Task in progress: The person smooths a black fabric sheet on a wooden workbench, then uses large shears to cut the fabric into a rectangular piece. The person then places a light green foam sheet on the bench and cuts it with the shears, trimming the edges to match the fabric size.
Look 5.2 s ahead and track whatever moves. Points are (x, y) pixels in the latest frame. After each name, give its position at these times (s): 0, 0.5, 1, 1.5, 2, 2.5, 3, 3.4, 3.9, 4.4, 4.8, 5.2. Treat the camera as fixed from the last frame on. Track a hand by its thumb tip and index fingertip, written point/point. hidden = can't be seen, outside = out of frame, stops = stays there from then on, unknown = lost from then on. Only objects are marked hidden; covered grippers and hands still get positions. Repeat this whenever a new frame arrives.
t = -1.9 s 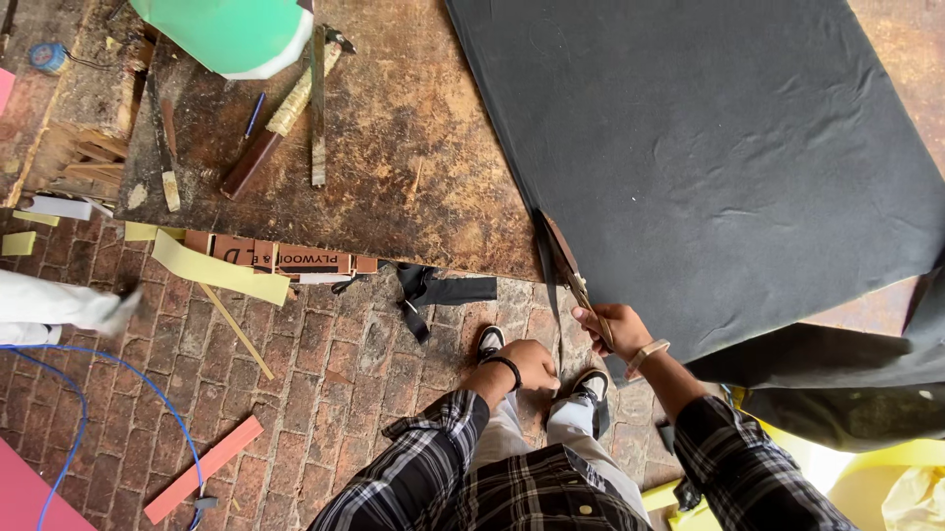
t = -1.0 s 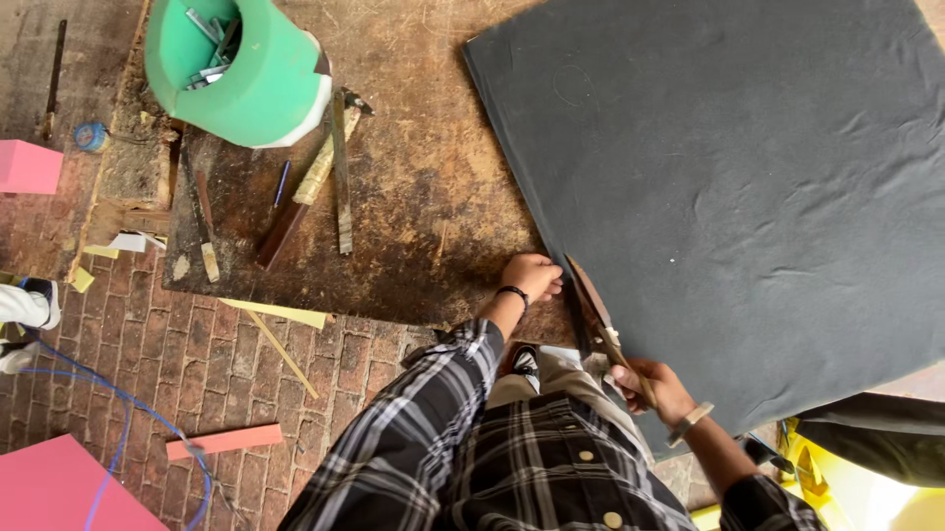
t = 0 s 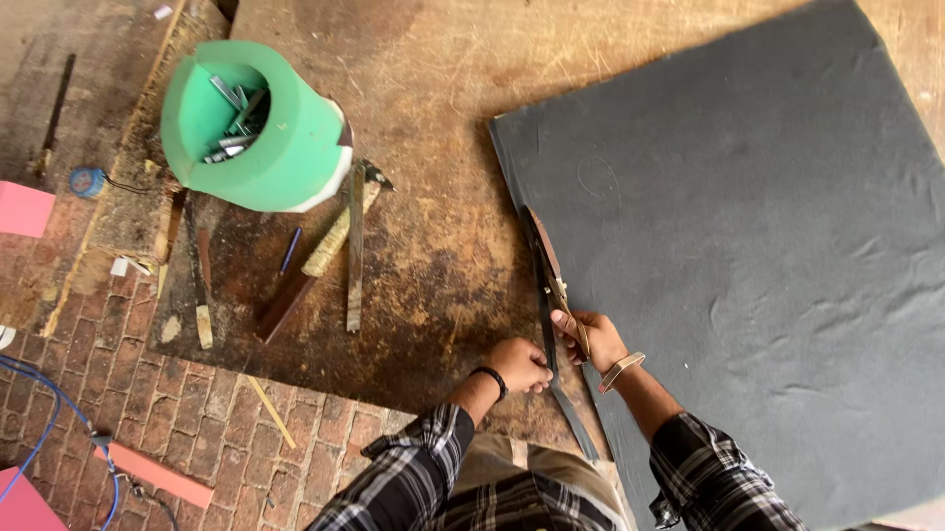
large metal shears: (555, 283) (541, 233) (523, 166) (494, 273) (477, 304) (468, 300) (468, 300) (468, 300) (468, 300) (468, 300) hidden hidden
black and brown foam panel: (746, 265) (746, 265) (746, 265) (746, 265) (746, 265) (746, 265) (746, 265) (746, 265) (700, 220) (730, 365) outside outside
thin black fabric strip: (549, 354) (532, 330) (522, 299) (473, 327) (414, 253) (566, 406) outside outside (612, 480) stops
left hand: (550, 373)/(546, 377) (531, 367)/(527, 370) (519, 368)/(515, 371) (428, 273)/(431, 272) (390, 202)/(394, 204) (543, 359)/(556, 360) outside outside (618, 502)/(647, 475) (611, 426)/(658, 436) outside outside
right hand: (556, 312)/(566, 338) (539, 254)/(547, 282) (516, 187)/(525, 217) (491, 322)/(508, 328) (483, 348)/(495, 317) (537, 439)/(531, 429) outside outside (674, 522)/(657, 514) outside outside outside

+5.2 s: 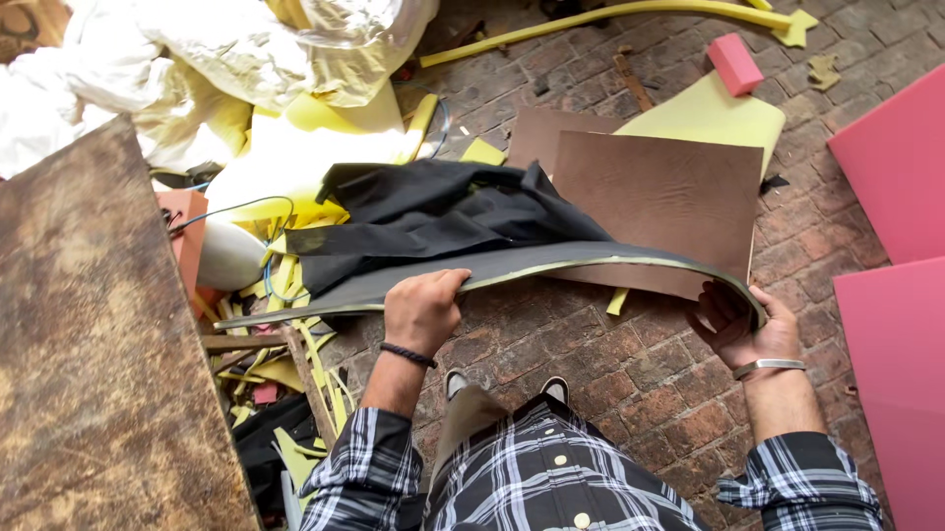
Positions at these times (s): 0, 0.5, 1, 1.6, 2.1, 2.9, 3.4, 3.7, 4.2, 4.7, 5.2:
black and brown foam panel: (517, 265) (521, 181) (755, 134) (766, 169) (861, 209) (680, 157) (620, 172) (620, 172) (628, 183) (645, 206) (658, 178)
loose crumpled black fabric: (443, 211) (515, 164) (488, 198) (488, 198) (488, 198) (488, 198) (477, 186) (460, 220) (367, 209) (302, 265) (302, 265)
brown quilted foam panel: (657, 199) (657, 199) (657, 199) (657, 199) (657, 199) (657, 199) (657, 199) (657, 199) (657, 199) (657, 199) (581, 262)
light green foam sheet with brown backing: (543, 136) (543, 136) (543, 136) (543, 136) (543, 136) (543, 136) (543, 136) (543, 136) (543, 136) (527, 180) (535, 165)
left hand: (446, 287)/(463, 273) (471, 120)/(488, 110) (645, 150)/(657, 142) (661, 178)/(662, 181) (696, 187)/(705, 183) (538, 260)/(539, 254) (523, 235)/(538, 221) (471, 252)/(469, 256) (381, 230)/(377, 236) (499, 227)/(486, 216) (528, 190)/(526, 197)
right hand: (751, 287)/(721, 279) (771, 212)/(750, 208) outside/(908, 133) (739, 231)/(735, 236) (811, 215)/(810, 219) (656, 233)/(652, 236) (554, 250)/(563, 244) (555, 257)/(564, 253) (579, 270)/(594, 277) (637, 277)/(641, 290) (656, 244)/(656, 249)

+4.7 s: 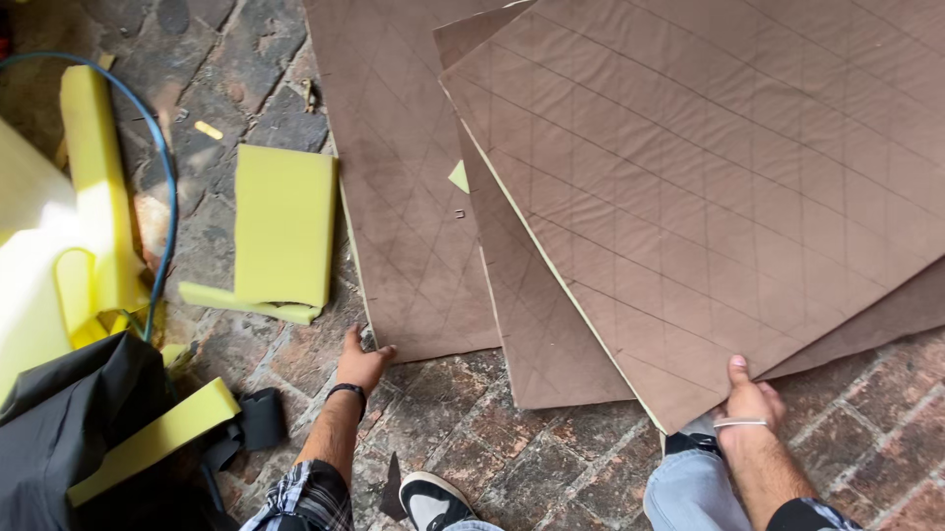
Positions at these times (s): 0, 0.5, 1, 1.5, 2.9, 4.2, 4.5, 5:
black and brown foam panel: (709, 184) (767, 128) hidden hidden hidden hidden hidden hidden
brown quilted foam panel: (546, 332) (596, 339) hidden hidden hidden hidden hidden hidden
left hand: (394, 346)/(358, 322) (402, 335)/(408, 335) unknown
right hand: (736, 358)/(744, 367) (809, 332)/(794, 318) unknown

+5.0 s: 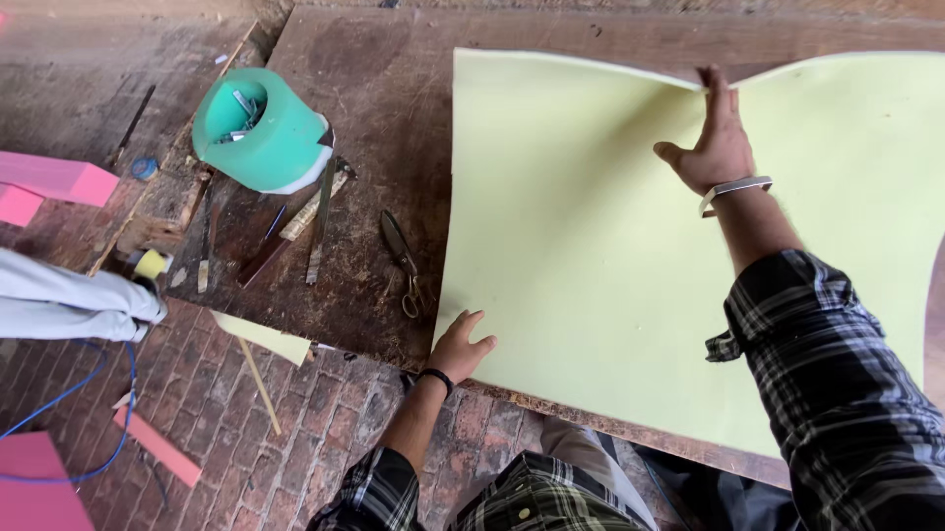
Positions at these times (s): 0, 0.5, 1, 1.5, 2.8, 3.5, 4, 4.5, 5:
light green foam sheet with brown backing: (672, 243) (674, 228) (623, 265) (613, 282) (638, 264) stops
left hand: (493, 342)/(478, 314) (471, 318)/(468, 302) (413, 298)/(415, 268) (434, 321)/(439, 287) (509, 283)/(507, 256) (498, 279)/(503, 256) (601, 222)/(599, 207) stops
right hand: (657, 151)/(707, 70) (567, 317)/(593, 280) (518, 356)/(566, 326) (500, 374)/(546, 343) (510, 363)/(507, 324) (719, 303)/(763, 283) (657, 293)/(663, 259) (760, 163)/(792, 139) (671, 142)/(693, 106)

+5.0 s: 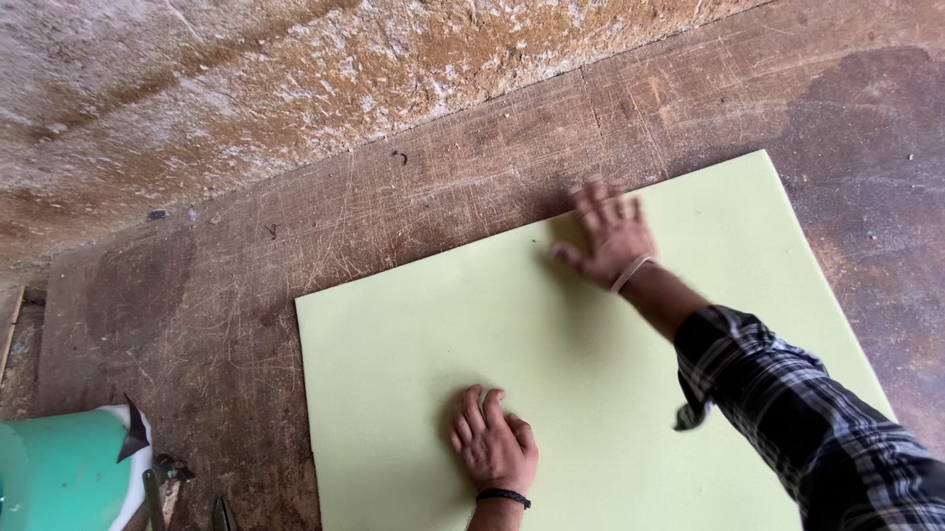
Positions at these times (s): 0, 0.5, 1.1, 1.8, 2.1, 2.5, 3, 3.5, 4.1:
left hand: (509, 417)/(493, 391) (507, 416)/(491, 390) (508, 416)/(491, 389) (506, 415)/(493, 391) (507, 412)/(495, 390) (523, 433)/(500, 399) outside outside (337, 526)/(295, 486)
right hand: (540, 285)/(545, 226) (584, 297)/(589, 241) (587, 192)/(639, 143) (618, 412)/(630, 350) (672, 450)/(701, 385) outside/(821, 525) outside outside outside/(587, 505)

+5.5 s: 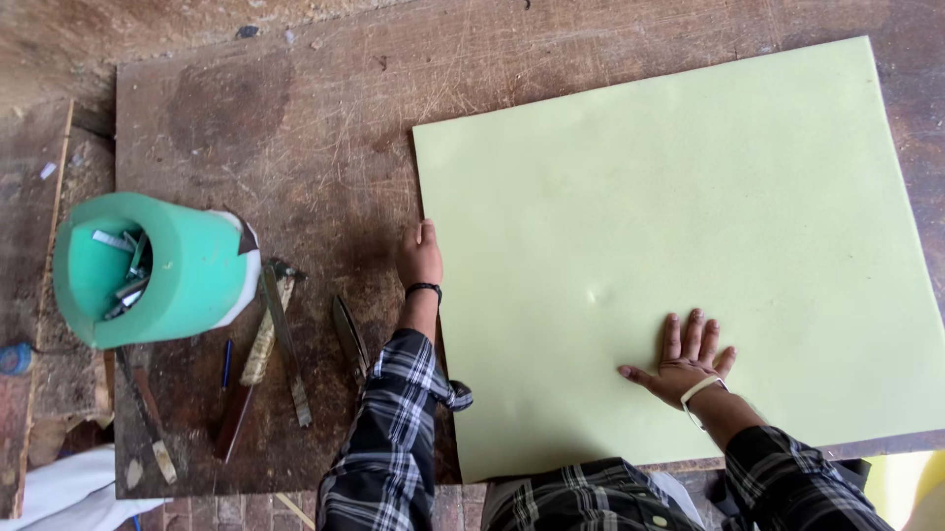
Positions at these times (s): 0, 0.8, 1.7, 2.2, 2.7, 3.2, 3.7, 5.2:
light green foam sheet with brown backing: (672, 258) (685, 266) (684, 278) (705, 294) (677, 287) (666, 281) (664, 306) (689, 323)
left hand: (434, 223)/(434, 231) (478, 437)/(470, 436) (469, 459)/(477, 456) (464, 463)/(469, 454) (465, 458)/(462, 446) (515, 454)/(519, 452) (505, 461)/(509, 458) (444, 501)/(445, 493)
right hand: (622, 369)/(675, 314) (656, 452)/(661, 383) (771, 450)/(832, 455) (791, 443)/(792, 436) (744, 442)/(739, 434) (782, 438)/(772, 433) (823, 453)/(811, 446) (651, 483)/(643, 480)

